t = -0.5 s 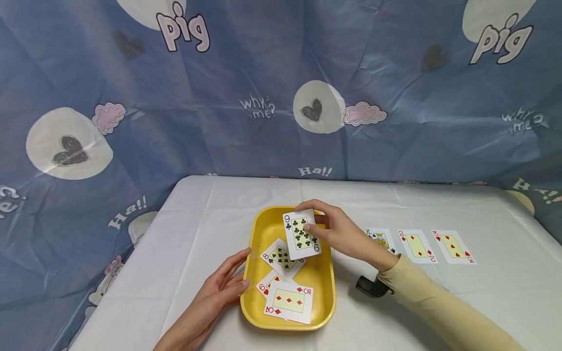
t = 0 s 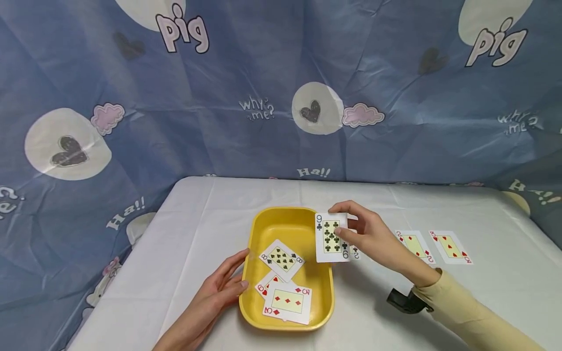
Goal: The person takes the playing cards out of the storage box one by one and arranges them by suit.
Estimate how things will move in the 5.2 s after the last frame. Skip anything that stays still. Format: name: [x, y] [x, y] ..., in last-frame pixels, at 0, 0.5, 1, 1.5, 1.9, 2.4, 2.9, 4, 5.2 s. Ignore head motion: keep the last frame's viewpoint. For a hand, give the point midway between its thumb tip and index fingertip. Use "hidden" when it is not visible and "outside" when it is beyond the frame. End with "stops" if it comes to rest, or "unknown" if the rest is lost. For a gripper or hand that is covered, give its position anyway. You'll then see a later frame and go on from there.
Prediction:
nine of clubs card: [332, 237] [355, 259] [357, 288] [356, 297] stops
right hand: [325, 223] [347, 243] [349, 274] [348, 283] [347, 282] [336, 260] [301, 262] [271, 261] [264, 247]

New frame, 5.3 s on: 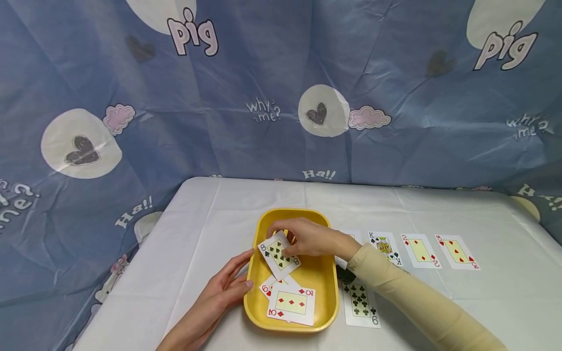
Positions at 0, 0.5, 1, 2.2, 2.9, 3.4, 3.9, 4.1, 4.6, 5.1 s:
eight of spades card: [278, 255] [290, 254] [313, 247] [403, 292] [405, 300] [407, 309] stops
three of diamonds card: [292, 303] [292, 303] [292, 303] [292, 303] [292, 303] [292, 303] [292, 303] [292, 303] [292, 303] [288, 292]
right hand: [269, 247] [280, 243] [306, 236] [390, 280] [393, 288] [391, 271] [347, 253] [322, 264] [283, 287] [272, 293]

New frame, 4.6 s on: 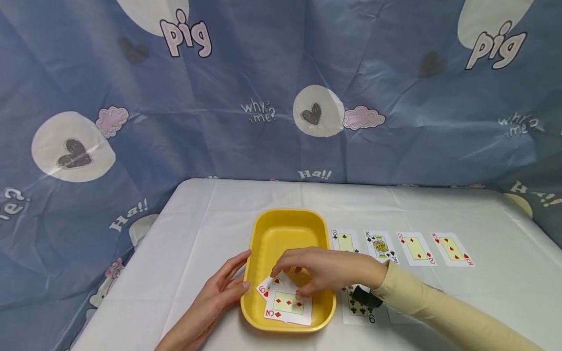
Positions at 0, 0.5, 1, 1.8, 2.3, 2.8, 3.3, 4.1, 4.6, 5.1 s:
three of diamonds card: [288, 303] [285, 293] [280, 255] [277, 241] [274, 236] [299, 235] [335, 242] [386, 253] [417, 269] [437, 298]
right hand: [279, 288] [269, 294] [270, 257] [268, 230] [268, 223] [295, 221] [328, 228] [376, 237] [403, 253] [423, 282]

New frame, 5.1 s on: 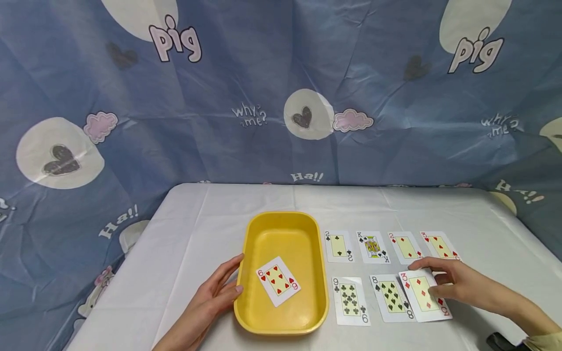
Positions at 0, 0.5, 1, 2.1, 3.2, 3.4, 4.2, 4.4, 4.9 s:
right hand: [413, 280] [421, 284] [420, 285] [365, 250] [282, 265] [273, 271] [266, 282] stops

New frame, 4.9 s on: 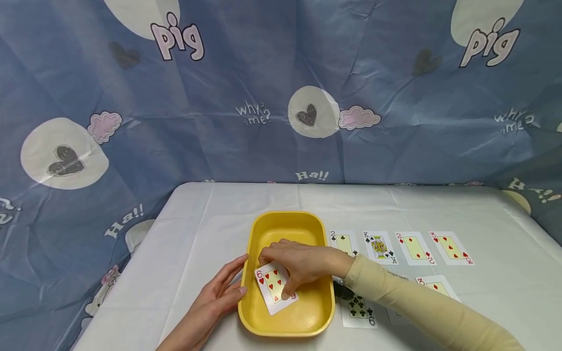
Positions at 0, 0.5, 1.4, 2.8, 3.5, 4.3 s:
six of hearts card: [276, 287] [272, 285] [279, 266] [336, 247] [393, 247] [452, 258]
right hand: [266, 284] [261, 275] [268, 258] [330, 236] [387, 233] [441, 244]

